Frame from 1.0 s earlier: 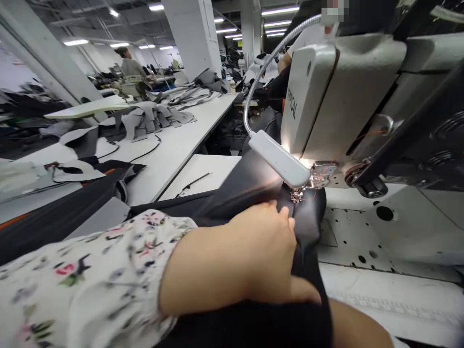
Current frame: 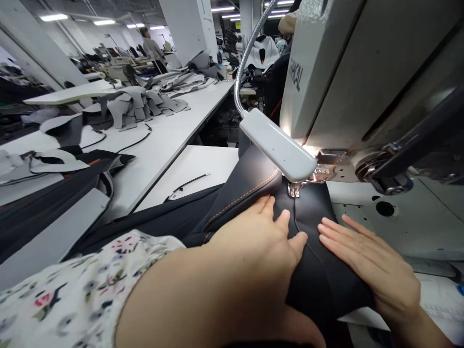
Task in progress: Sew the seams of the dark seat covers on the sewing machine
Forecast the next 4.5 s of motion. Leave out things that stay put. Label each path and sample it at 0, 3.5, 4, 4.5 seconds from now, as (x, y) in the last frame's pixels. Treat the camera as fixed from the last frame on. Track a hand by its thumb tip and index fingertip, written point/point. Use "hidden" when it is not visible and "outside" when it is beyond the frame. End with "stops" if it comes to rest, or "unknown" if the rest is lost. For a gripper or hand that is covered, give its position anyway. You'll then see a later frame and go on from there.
dark seat cover with orange trim: (250, 203) (232, 215) (230, 209) (229, 209)
left hand: (319, 340)/(303, 235) (278, 296)/(300, 235) (281, 250)/(300, 220) (285, 248)/(295, 234)

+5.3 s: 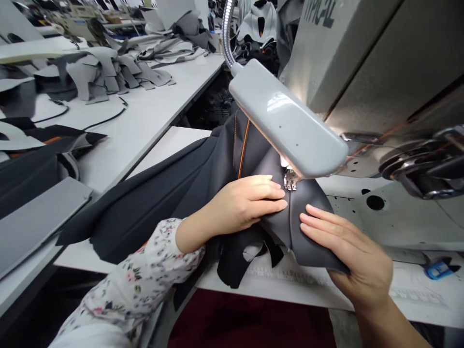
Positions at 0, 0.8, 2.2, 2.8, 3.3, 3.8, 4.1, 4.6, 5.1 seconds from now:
dark seat cover with orange trim: (218, 179) (213, 174) (199, 202) hidden hidden hidden hidden hidden hidden
dark seat cover with orange trim and gray backing: (33, 179) (33, 179) hidden hidden hidden (180, 244) (190, 224) (198, 221) (195, 221)
left hand: (271, 209)/(285, 208) (261, 186)/(277, 190) outside unknown
right hand: (325, 251)/(303, 230) (330, 217)/(304, 201) unknown

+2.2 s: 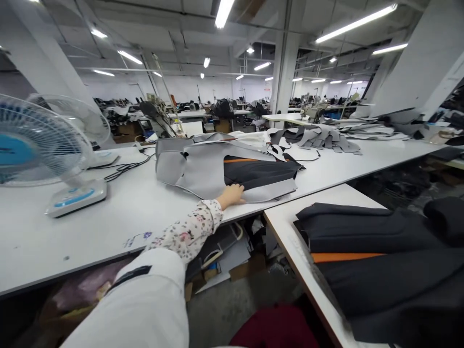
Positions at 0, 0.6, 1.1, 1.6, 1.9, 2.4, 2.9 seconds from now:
dark seat cover with orange trim and gray backing: (228, 171) (294, 213) outside outside outside outside outside

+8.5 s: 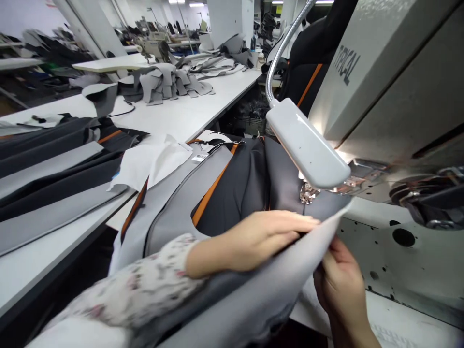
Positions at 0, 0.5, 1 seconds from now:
dark seat cover with orange trim and gray backing: (232, 208) (246, 237) (242, 226)
left hand: (297, 247)/(314, 241) outside (309, 316)/(308, 322)

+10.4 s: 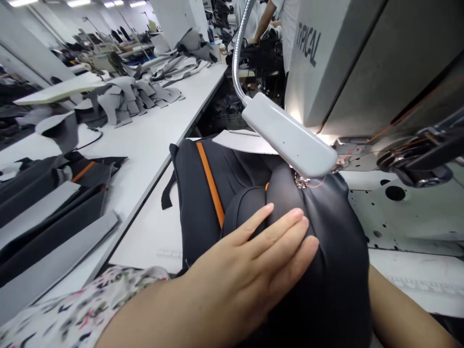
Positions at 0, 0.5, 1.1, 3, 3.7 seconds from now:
dark seat cover with orange trim and gray backing: (265, 208) (263, 209) (267, 217) (254, 215) (248, 234)
left hand: (284, 295)/(315, 247) (286, 264)/(303, 237) (296, 272)/(308, 250) (283, 203)/(305, 213) (284, 223)/(290, 221)

